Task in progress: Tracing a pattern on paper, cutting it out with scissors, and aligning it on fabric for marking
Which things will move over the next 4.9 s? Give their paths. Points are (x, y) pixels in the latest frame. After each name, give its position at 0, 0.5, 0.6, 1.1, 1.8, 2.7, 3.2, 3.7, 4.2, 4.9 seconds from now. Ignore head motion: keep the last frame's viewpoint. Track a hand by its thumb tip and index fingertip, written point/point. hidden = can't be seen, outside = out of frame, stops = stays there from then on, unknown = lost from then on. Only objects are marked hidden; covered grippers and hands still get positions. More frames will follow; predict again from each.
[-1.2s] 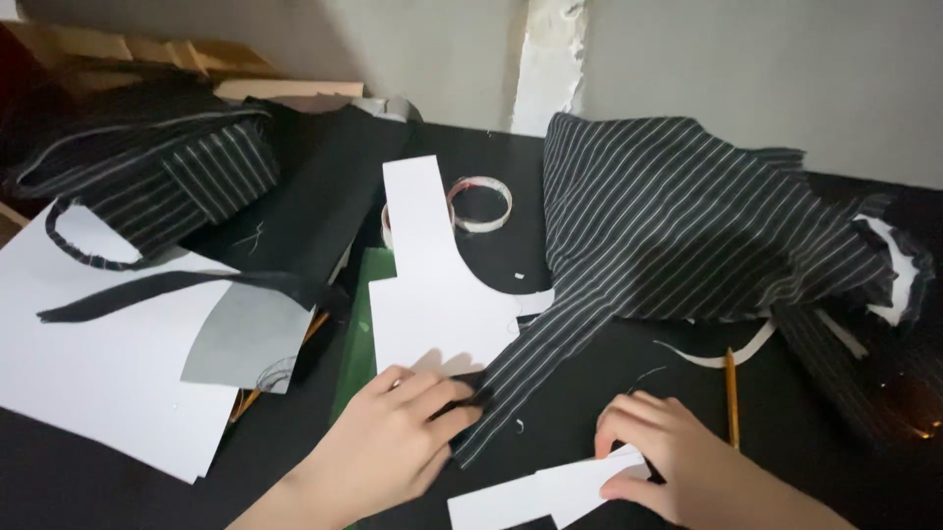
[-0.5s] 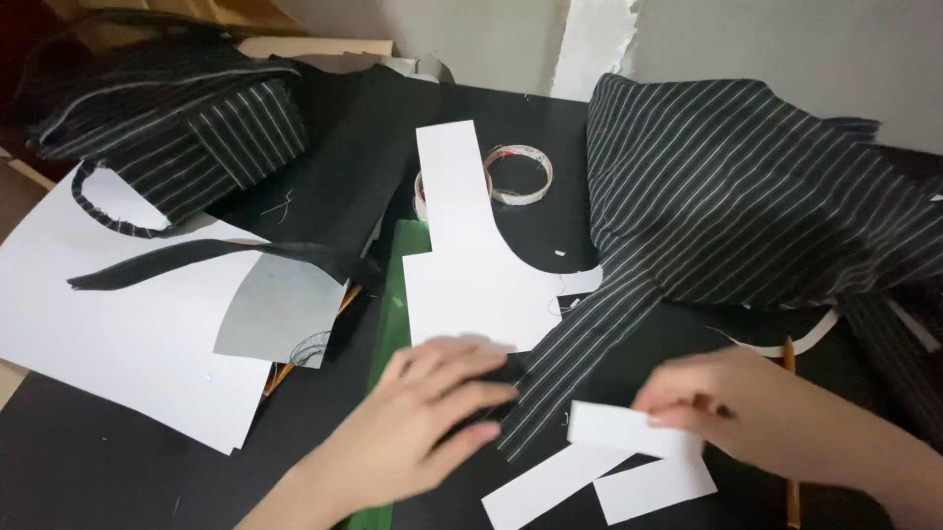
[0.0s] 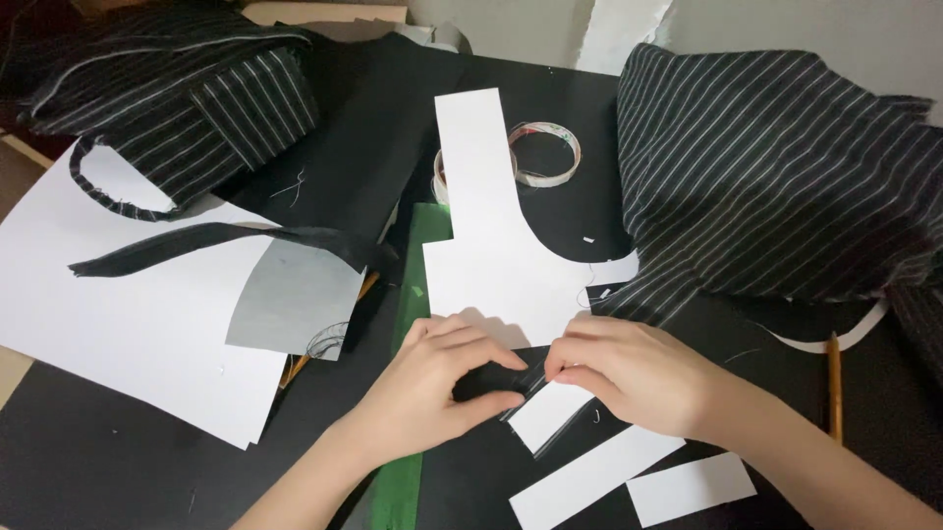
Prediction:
short white paper strip: (560, 406) (580, 407) (655, 439) (690, 449) (739, 463) stops
long white paper strip: (594, 473) (594, 473) (594, 473) (601, 491) (576, 373) (582, 360) (586, 358) (587, 362) (585, 364) (586, 396)
left hand: (519, 404)/(521, 377) (523, 419)/(523, 386) (521, 418)/(521, 387) (517, 424)/(525, 390) (515, 399)/(515, 391) (519, 410)/(516, 387) (518, 407)/(540, 396) (514, 409)/(543, 397) (514, 412)/(543, 402) (517, 442)/(529, 445)
right hand: (562, 372)/(562, 387) (591, 385)/(599, 387) (648, 407)/(653, 414) (648, 476)/(664, 463) (602, 334)/(593, 334) (608, 325)/(612, 306) (609, 327)/(617, 299) (620, 337)/(632, 320) (631, 320)/(631, 312) (635, 361)/(641, 338)

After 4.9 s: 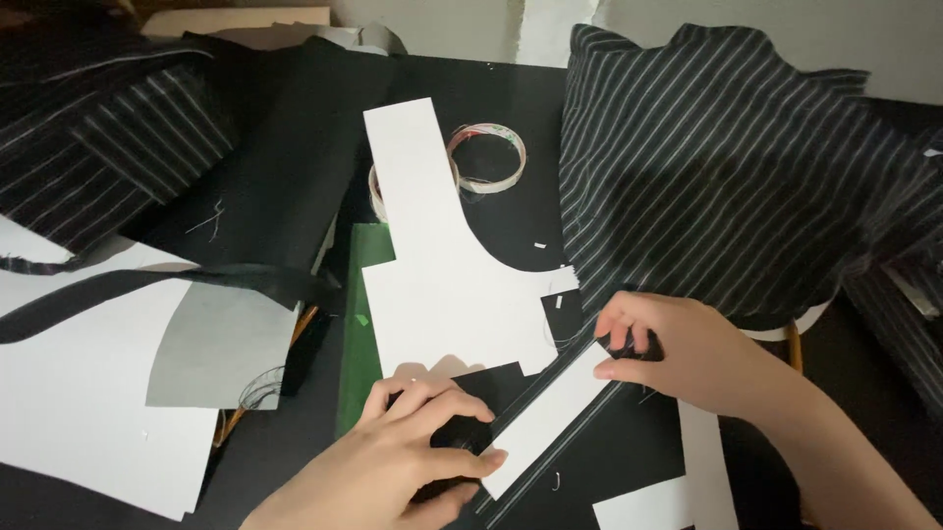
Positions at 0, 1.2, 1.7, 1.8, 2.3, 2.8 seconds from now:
long white paper strip: (548, 420) (567, 432) (563, 424) (556, 433) (554, 431) (558, 424)
scissors with amber handles: hidden hidden outside outside (879, 513) (797, 435)
left hand: (475, 486)/(489, 485) (604, 407)/(588, 393) (598, 407)/(588, 397) (590, 404)/(589, 398) (583, 404)/(589, 399) (600, 430)/(579, 391)
right hand: (597, 375)/(602, 349) outside outside outside (863, 510)/(870, 527) (833, 442)/(855, 511)

